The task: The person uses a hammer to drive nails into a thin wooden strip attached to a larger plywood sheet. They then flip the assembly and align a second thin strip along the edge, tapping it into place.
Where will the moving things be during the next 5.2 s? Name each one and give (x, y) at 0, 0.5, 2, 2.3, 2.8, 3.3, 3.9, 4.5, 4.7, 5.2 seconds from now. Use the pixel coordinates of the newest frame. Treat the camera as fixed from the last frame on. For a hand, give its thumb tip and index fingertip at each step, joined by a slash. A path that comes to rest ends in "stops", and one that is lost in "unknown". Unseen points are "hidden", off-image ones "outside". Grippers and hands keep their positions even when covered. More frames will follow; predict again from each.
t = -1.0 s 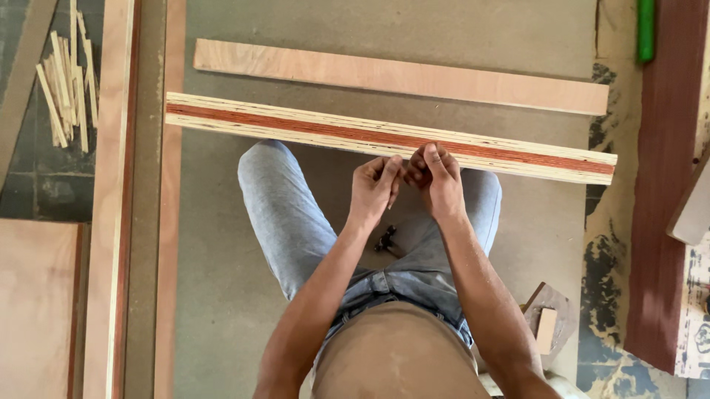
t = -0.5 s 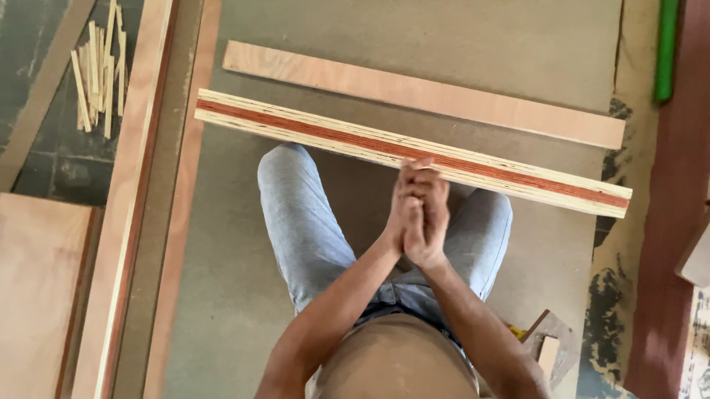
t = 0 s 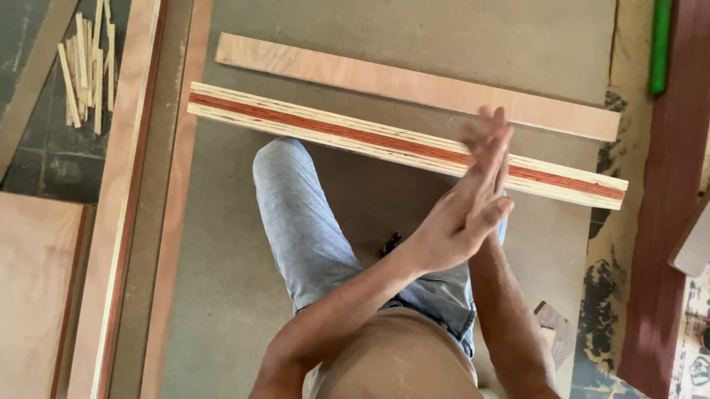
plywood panel with red-striped layered edge: (406, 145) (406, 145) (397, 142) (398, 140) (401, 144) (402, 145) (401, 147) (389, 151) (388, 151) (385, 156)
left hand: (494, 203)/(495, 144) (414, 146)/(415, 110) (356, 144)/(339, 123) (382, 153)/(361, 123) (412, 180)/(406, 149) (400, 173)/(399, 165) (388, 158)/(374, 138) (370, 144)/(359, 119) (373, 149)/(364, 124) (378, 133)/(372, 134)
right hand: (499, 176)/(492, 118) (442, 171)/(416, 183) (387, 166)/(395, 163) (404, 162)/(405, 154) (438, 152)/(436, 138) (425, 168)/(424, 160) (367, 154)/(366, 149) (320, 269)/(299, 262) (377, 183)/(373, 173) (432, 144)/(436, 149)

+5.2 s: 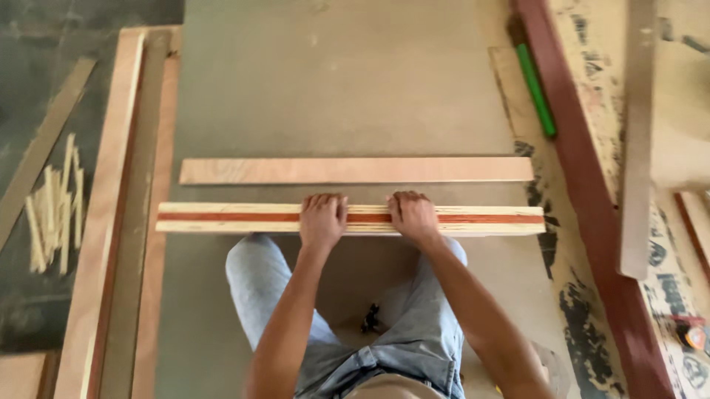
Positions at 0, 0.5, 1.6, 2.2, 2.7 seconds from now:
plywood panel with red-striped layered edge: (355, 218) (360, 213) (386, 219) (380, 230) (377, 182)
left hand: (344, 200)/(339, 202) (349, 194)/(341, 204) (361, 201)/(353, 205) (276, 221)/(265, 244) (274, 199)/(271, 203)
right hand: (392, 199)/(397, 202) (393, 183)/(399, 186) (407, 205)/(408, 206) (462, 223)/(453, 229) (451, 208)/(463, 203)

